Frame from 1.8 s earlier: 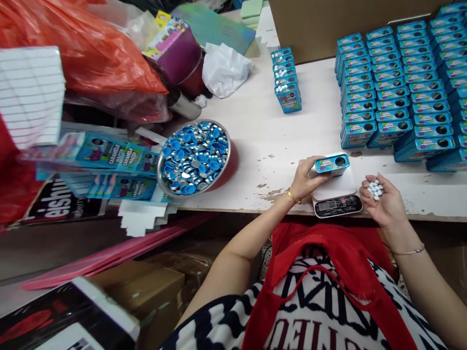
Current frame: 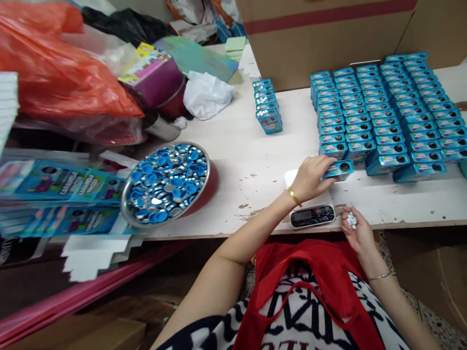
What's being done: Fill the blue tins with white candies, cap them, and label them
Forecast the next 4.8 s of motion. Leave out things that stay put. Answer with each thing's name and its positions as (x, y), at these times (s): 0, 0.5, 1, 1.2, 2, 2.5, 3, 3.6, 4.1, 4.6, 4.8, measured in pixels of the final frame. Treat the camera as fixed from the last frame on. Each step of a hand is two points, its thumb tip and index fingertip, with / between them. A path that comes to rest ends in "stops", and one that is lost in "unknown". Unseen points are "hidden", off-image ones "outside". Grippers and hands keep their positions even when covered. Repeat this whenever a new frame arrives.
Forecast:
blue candy tin: (338, 170) (360, 159) stops
blue candy tin: (271, 122) (271, 122) (277, 126) (300, 159) (308, 182) (308, 182) (318, 190) (309, 182) (305, 180) stops
handful of white candies: (352, 221) (352, 222) (350, 220) (352, 220) (359, 218) (341, 217) (321, 205) (331, 202) (349, 210) stops
left hand: (336, 178)/(338, 163) (334, 133)/(327, 118) (280, 130)/(281, 130) (300, 160)/(296, 159) (273, 176)/(271, 174) (295, 193)/(287, 173) (313, 196)/(316, 182) (309, 190)/(307, 176) (301, 188)/(295, 169) (267, 177)/(272, 171) (271, 178)/(276, 172)
right hand: (351, 207)/(346, 209) (350, 209)/(345, 211) (349, 207)/(343, 209) (351, 207)/(344, 210) (359, 208)/(353, 204) (340, 205)/(334, 201) (321, 191)/(318, 190) (329, 191)/(325, 188) (348, 198)/(342, 194) stops

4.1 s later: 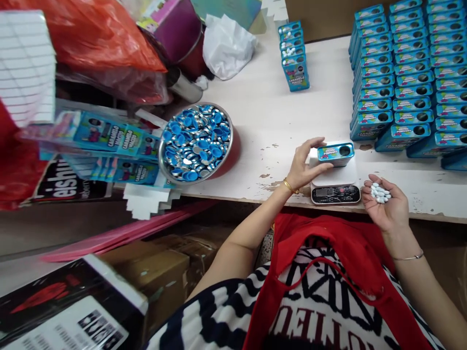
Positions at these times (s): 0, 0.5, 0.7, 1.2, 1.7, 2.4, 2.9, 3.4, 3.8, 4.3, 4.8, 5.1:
blue candy tin: (335, 155) (335, 155) (335, 155) (335, 155) (335, 155) (335, 155) (335, 155) (362, 154) (414, 146) (403, 149) stops
blue candy tin: (296, 75) (296, 75) (296, 75) (296, 75) (296, 75) (296, 75) (296, 75) (296, 75) (296, 75) (298, 73) (340, 149) (344, 158)
handful of white candies: (380, 193) (383, 195) (382, 195) (360, 199) (359, 198) (394, 197) (390, 197) stops
left hand: (330, 163)/(324, 141) (293, 146)/(299, 141) (297, 148)/(302, 142) (351, 193)/(358, 190) (354, 190)/(353, 191) (318, 142)/(319, 143) (319, 143)/(320, 145) (365, 163)/(364, 144) (411, 151)/(412, 133) (302, 72)/(304, 69) (344, 149)/(336, 146) (351, 160)/(348, 152)
right hand: (380, 181)/(374, 175) (384, 182)/(378, 174) (383, 184)/(376, 175) (358, 183)/(355, 176) (360, 184)/(356, 174) (398, 187)/(391, 176) (394, 188)/(388, 178) stops

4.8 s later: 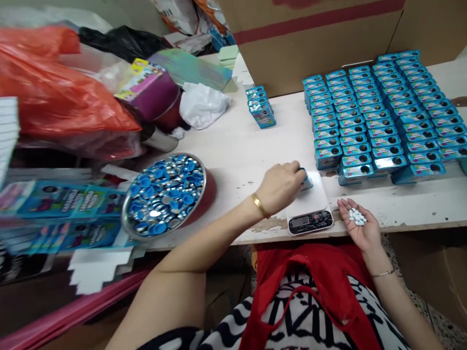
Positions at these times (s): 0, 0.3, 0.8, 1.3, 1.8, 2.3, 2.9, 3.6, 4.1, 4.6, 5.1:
blue candy tin: (304, 181) (309, 188) (301, 188) (301, 188) (301, 188) (303, 186) (399, 184) (389, 176) stops
blue candy tin: (263, 115) (263, 115) (263, 115) (263, 115) (263, 115) (263, 115) (263, 115) (263, 110) (287, 165) (308, 197) (301, 188)
handful of white candies: (357, 217) (356, 218) (352, 237) (349, 242) (338, 229) (343, 228) (362, 238) (358, 232) (357, 225) (356, 236) (351, 246)
left hand: (303, 183)/(297, 181) (312, 191)/(308, 184) (348, 240)/(348, 235) (345, 236)/(344, 234) (299, 206)/(292, 188) (305, 200)/(306, 183) (393, 190)/(400, 177) (266, 115)/(263, 107) (287, 164)/(285, 164) (322, 208)/(318, 196) (347, 245)/(345, 242)
right hand: (356, 208)/(350, 200) (357, 208)/(350, 200) (346, 222)/(338, 213) (343, 223)/(335, 213) (339, 218)/(334, 211) (345, 218)/(339, 211) (361, 226)/(359, 220) (358, 224)/(353, 213) (359, 216)/(353, 209) (356, 226)/(349, 216) (344, 229)/(337, 221)

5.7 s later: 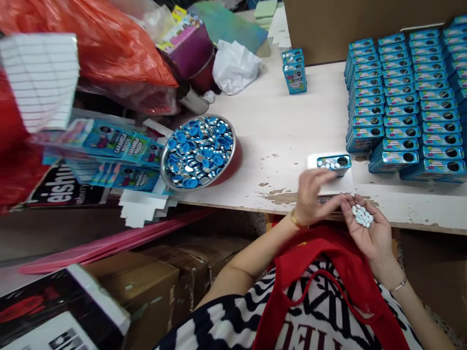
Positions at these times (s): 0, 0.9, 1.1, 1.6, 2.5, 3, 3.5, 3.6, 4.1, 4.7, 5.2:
blue candy tin: (334, 165) (347, 165) (344, 166) (332, 167) (331, 167) (343, 173) (334, 174) (333, 175) (332, 169) stops
handful of white candies: (363, 216) (364, 185) (362, 184) (376, 194) (377, 203) (361, 195) (358, 192) (359, 193) (381, 201) (373, 189) (360, 187)
left hand: (347, 199)/(341, 177) (347, 180)/(361, 173) (344, 180)/(358, 175) (333, 175)/(325, 160) (299, 165)/(306, 156) (336, 182)/(344, 172) (329, 184)/(339, 177) (329, 183)/(337, 174) (332, 179)/(327, 162) (289, 161)/(298, 154) (285, 163)/(297, 156)
right hand: (363, 204)/(359, 196) (368, 171)/(371, 166) (366, 172)/(368, 165) (380, 184)/(378, 176) (383, 194)/(378, 184) (366, 181)/(365, 178) (360, 179)/(359, 173) (361, 180)/(360, 174) (387, 192)/(383, 185) (379, 180)/(376, 176) (364, 178)/(362, 173)

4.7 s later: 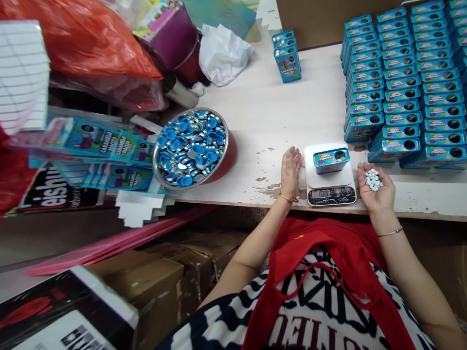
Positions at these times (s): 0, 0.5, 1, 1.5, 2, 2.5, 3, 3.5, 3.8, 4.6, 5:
blue candy tin: (331, 159) (331, 159) (309, 158) (319, 164) (314, 166) (310, 166) (307, 155) (299, 157) stops
handful of white candies: (373, 180) (360, 178) (349, 173) (340, 176) (339, 176) (337, 175) (350, 176) (350, 188) (361, 191) (353, 187) (343, 176)
left hand: (285, 154)/(295, 146) (281, 156)/(294, 148) (308, 173)/(299, 149) (315, 177)/(320, 174) (311, 178)/(317, 178) (307, 177)/(312, 172) (309, 166)/(299, 156) (340, 204)/(341, 189) (359, 197)/(359, 195) (348, 189)/(351, 186) (331, 165)/(331, 166)
right hand: (379, 170)/(376, 166) (364, 169)/(361, 164) (352, 165)/(349, 158) (340, 161)/(338, 156) (336, 162)/(336, 158) (336, 162)/(335, 157) (353, 164)/(349, 159) (354, 177)/(348, 171) (360, 182)/(356, 177) (354, 175)/(350, 170) (347, 166)/(344, 160)

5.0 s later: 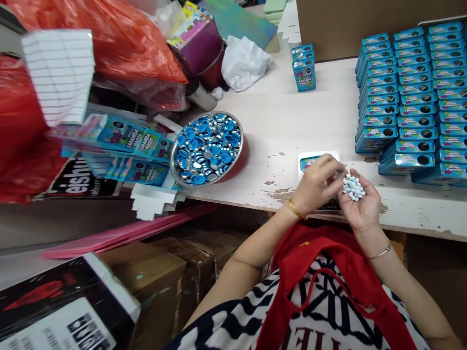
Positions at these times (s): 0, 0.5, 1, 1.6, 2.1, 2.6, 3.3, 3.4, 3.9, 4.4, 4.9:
handful of white candies: (353, 188) (365, 203) (373, 207) (362, 200) (366, 203) (370, 207) (358, 203) (359, 203) (371, 208) (369, 209) (357, 210)
left hand: (344, 176)/(344, 177) (360, 197)/(363, 191) (370, 206)/(371, 203) (353, 190)/(355, 189) (358, 201)/(359, 195) (366, 211)/(367, 212) (327, 157)/(327, 157) (321, 156)/(325, 154) (291, 154)/(293, 155) (296, 157)/(298, 157) (352, 199)/(347, 199)
right hand: (358, 178)/(356, 171) (366, 189)/(361, 181) (371, 196)/(366, 188) (363, 189)/(359, 182) (368, 191)/(363, 184) (370, 197)/(364, 190) (362, 192)/(359, 186) (364, 193)/(360, 186) (378, 199)/(374, 191) (375, 199)/(370, 190) (358, 200)/(355, 190)

